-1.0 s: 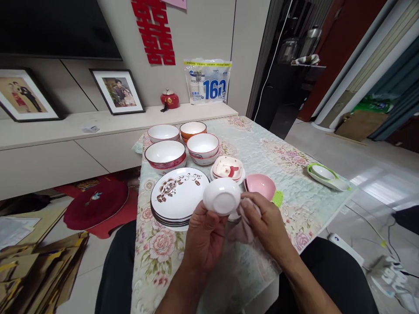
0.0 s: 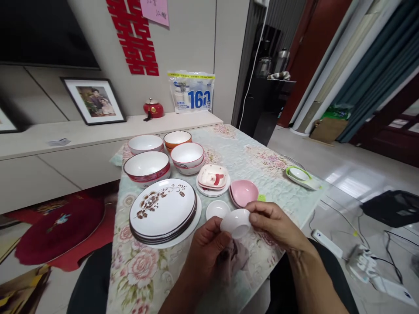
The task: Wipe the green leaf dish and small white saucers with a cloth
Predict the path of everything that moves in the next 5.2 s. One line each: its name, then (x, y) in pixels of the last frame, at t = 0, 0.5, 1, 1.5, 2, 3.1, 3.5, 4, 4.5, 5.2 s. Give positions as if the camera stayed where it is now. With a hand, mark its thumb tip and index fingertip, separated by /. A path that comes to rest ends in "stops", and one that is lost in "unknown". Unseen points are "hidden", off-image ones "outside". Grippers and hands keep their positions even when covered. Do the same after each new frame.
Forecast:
small white saucer: (236, 223) (291, 177) (298, 173) (295, 174) (290, 176) stops
small white saucer: (217, 211) (217, 211) (217, 211) (217, 211) hidden (212, 210) (212, 209) (212, 212) (222, 221) (224, 225)
pale pink cloth: (234, 256) (240, 256) (244, 256) (244, 259) (225, 235) (229, 258) (231, 255) (242, 239) (231, 221) (228, 219)
left hand: (232, 232)/(230, 231) (248, 257)/(249, 243) (244, 253)/(251, 248) (245, 259)/(253, 252) (255, 269)/(260, 264) (211, 212)/(219, 211) (211, 211)/(216, 206) (212, 215)/(215, 200) (229, 230)/(225, 203) (228, 225)/(234, 211)
right hand: (248, 214)/(241, 215) (296, 183)/(293, 183) (301, 176)/(298, 178) (277, 175)/(274, 173) unknown

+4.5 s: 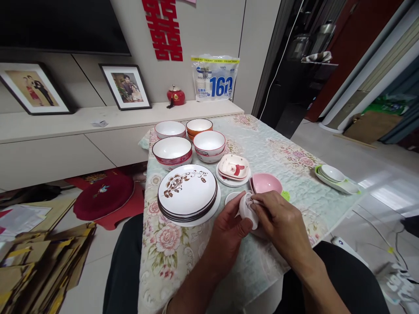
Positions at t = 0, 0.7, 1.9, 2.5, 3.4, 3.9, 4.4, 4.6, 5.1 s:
pale pink cloth: (253, 212) (251, 210) (250, 205) (254, 207) (260, 211) (262, 210) (260, 217) (260, 215) (259, 219)
left hand: (254, 220)/(248, 194) (253, 215)/(258, 203) (252, 216)/(251, 195) (258, 227)/(248, 194) (262, 229)/(259, 201) (265, 238)/(254, 196) (262, 231)/(257, 202) (261, 231)/(251, 195) (259, 229)/(244, 192)
right hand: (257, 204)/(250, 201) (253, 207)/(246, 209) (257, 202)/(249, 200) (255, 201)/(248, 198) (260, 202)/(250, 199) (258, 203)/(249, 201) (257, 203)/(246, 200) stops

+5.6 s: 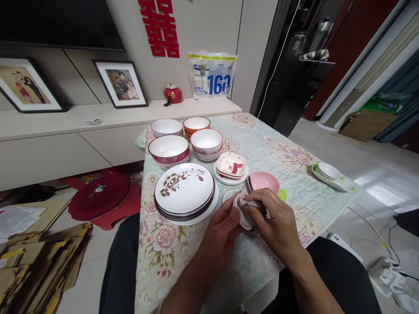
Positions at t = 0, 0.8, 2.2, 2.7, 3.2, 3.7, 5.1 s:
small white saucer: (244, 212) (242, 211) (231, 201) (245, 207) (239, 210) (241, 208) (246, 207)
pale pink cloth: (247, 206) (244, 207) (239, 209) (264, 228) (247, 229) (254, 224) (261, 226)
left hand: (241, 206)/(246, 191) (243, 209)/(246, 192) (228, 198)/(232, 189) (243, 208)/(245, 203) (244, 213)/(244, 216) (246, 213)/(247, 212) (248, 215)/(248, 210)
right hand: (249, 204)/(245, 201) (247, 204)/(240, 201) (246, 216)/(233, 213) (259, 206)/(255, 201) (249, 210)/(233, 199) (253, 203)/(241, 194) (257, 198)/(252, 195)

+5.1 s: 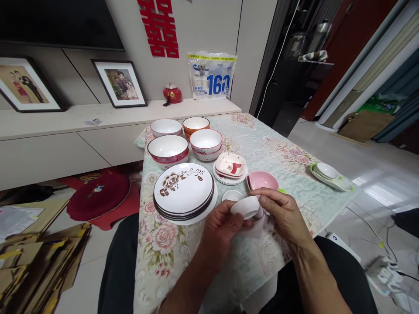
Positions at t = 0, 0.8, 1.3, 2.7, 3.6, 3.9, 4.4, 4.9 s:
small white saucer: (245, 207) (240, 205) (244, 209) (240, 210) (237, 205) stops
pale pink cloth: (259, 225) (255, 223) (255, 221) (248, 225) (243, 226) (247, 224) (245, 226) (245, 227)
left hand: (247, 214)/(247, 209) (244, 211)/(244, 211) (247, 213)/(247, 211) (245, 216)/(249, 212) (243, 212)/(241, 210) (240, 209)/(238, 207) stops
right hand: (256, 197)/(251, 194) (251, 200)/(248, 200) (255, 195)/(253, 194) (248, 205)/(242, 204) (247, 204)/(240, 204) (250, 200)/(247, 200) (250, 202)/(245, 204) (250, 202)/(246, 205)

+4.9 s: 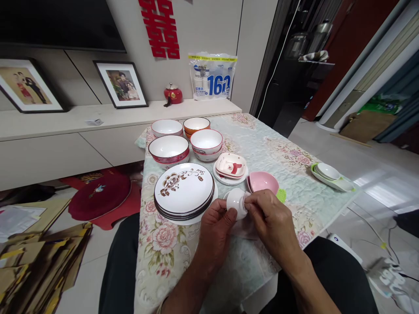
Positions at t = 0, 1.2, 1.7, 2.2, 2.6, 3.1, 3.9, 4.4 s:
small white saucer: (237, 203) (245, 209) (243, 211) (239, 212) (243, 211) (243, 208) (239, 204) (241, 208)
pale pink cloth: (245, 227) (256, 225) (254, 227) (249, 230) (254, 228) (254, 224) (250, 218) (252, 219)
left hand: (241, 208)/(237, 209) (249, 215)/(247, 213) (248, 215)/(250, 213) (247, 215)/(250, 215) (246, 213)/(247, 214) (244, 212)/(246, 211) (242, 210)/(242, 203) (245, 213)/(244, 214)
right hand: (251, 202)/(246, 206) (256, 196)/(251, 196) (254, 200)/(248, 201) (251, 209)/(241, 208) (252, 202)/(245, 201) (254, 199)/(251, 195) (249, 200)/(247, 201) (252, 197)/(246, 196)

